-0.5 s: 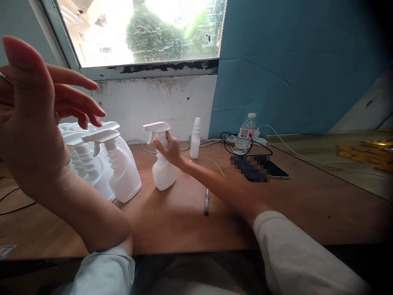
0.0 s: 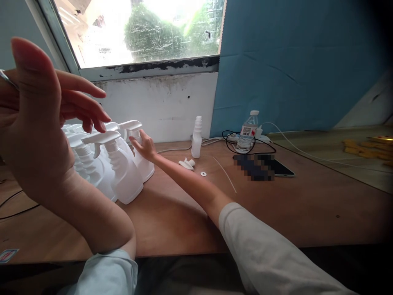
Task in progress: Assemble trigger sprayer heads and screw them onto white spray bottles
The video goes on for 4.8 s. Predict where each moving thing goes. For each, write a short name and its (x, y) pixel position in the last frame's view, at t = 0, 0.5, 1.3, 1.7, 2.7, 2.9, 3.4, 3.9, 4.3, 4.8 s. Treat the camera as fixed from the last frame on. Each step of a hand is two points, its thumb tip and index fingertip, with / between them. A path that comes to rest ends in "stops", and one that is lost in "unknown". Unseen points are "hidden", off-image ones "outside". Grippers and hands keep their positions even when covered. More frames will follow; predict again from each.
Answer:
white trigger sprayer head: (187, 165) (187, 165) (195, 167) (197, 179) (194, 184) (195, 186) (194, 185) (194, 186) (195, 187) (197, 181)
small white gasket ring: (203, 174) (203, 174) (204, 165) (199, 171) (196, 180) (196, 180) (196, 180) hidden hidden hidden

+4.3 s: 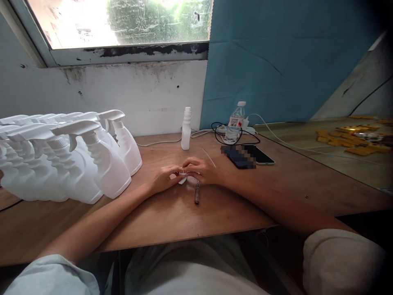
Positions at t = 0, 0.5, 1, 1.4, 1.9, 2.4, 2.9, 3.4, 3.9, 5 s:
thin white dip tube: (209, 157) (209, 157) (198, 167) (202, 161) (208, 134) (203, 135) (207, 140) (199, 136) (191, 137) (182, 140)
right hand: (188, 173)/(184, 174) (196, 158)/(194, 159) (210, 159)/(207, 164) (207, 154)/(207, 155) (200, 148)/(198, 149) (195, 152)/(192, 152) (188, 165)/(185, 166) (187, 166)/(187, 169) (186, 167)/(187, 170) (190, 148)/(188, 149)

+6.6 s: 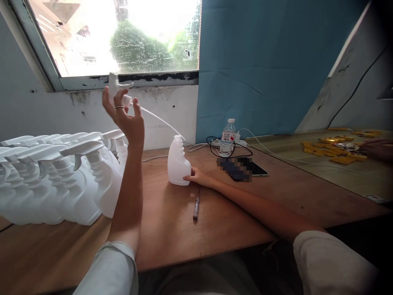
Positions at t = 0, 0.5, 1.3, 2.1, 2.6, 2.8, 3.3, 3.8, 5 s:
white trigger sprayer head: (118, 89) (139, 97) (167, 108) (180, 129) (178, 128) (176, 128) (182, 133) (180, 132) (182, 135)
thin white dip tube: (161, 120) (165, 124) (172, 130) hidden hidden hidden hidden hidden hidden
right hand: (182, 180)/(179, 171) (183, 180)/(179, 171) (182, 180)/(179, 172) (183, 180)/(179, 172) (186, 171)/(180, 163) (185, 149)/(186, 146) (184, 146)/(178, 144) (183, 141)/(176, 142) (179, 142)/(178, 149)

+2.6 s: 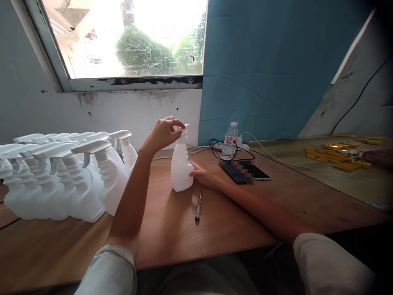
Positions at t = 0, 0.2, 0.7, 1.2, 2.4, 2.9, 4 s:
white trigger sprayer head: (183, 129) (182, 130) (187, 135) (185, 134) (187, 137) stops
right hand: (190, 172)/(184, 165) (189, 151)/(190, 148) (189, 147)/(183, 145) (188, 143)/(181, 143) (185, 143)/(183, 150) (186, 146)/(183, 151) (188, 145)/(182, 148)

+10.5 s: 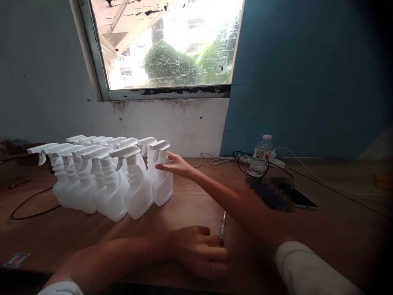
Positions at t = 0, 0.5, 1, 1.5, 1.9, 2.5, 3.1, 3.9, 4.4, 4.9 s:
white plastic bottle body: (162, 180) (191, 182) (202, 187) (204, 186) (206, 185) (205, 181) (193, 148) (199, 147) (202, 150) (202, 150)
white trigger sprayer head: (160, 148) (193, 153) (202, 151) (204, 148) (213, 147) outside (240, 175) (239, 175) (220, 189) (206, 187)
thin white dip tube: hidden hidden hidden hidden hidden (284, 150) (290, 229) (270, 225) (282, 233) (256, 199)
left hand: (223, 274)/(223, 265) (199, 209)/(199, 208) (199, 198)/(193, 187) (200, 196)/(196, 185) (199, 194)/(197, 183) (191, 182)/(194, 182) (193, 157)/(189, 155) (200, 157)/(195, 156) (214, 179)/(212, 176) (208, 173)/(208, 182)
right hand: (157, 166)/(159, 161) (185, 172)/(190, 169) (197, 162)/(199, 156) (211, 155)/(204, 148) (217, 148)/(208, 134) outside/(366, 83) (244, 173)/(252, 180) (243, 175)/(240, 178) (222, 190)/(221, 186) (230, 216)/(220, 219)

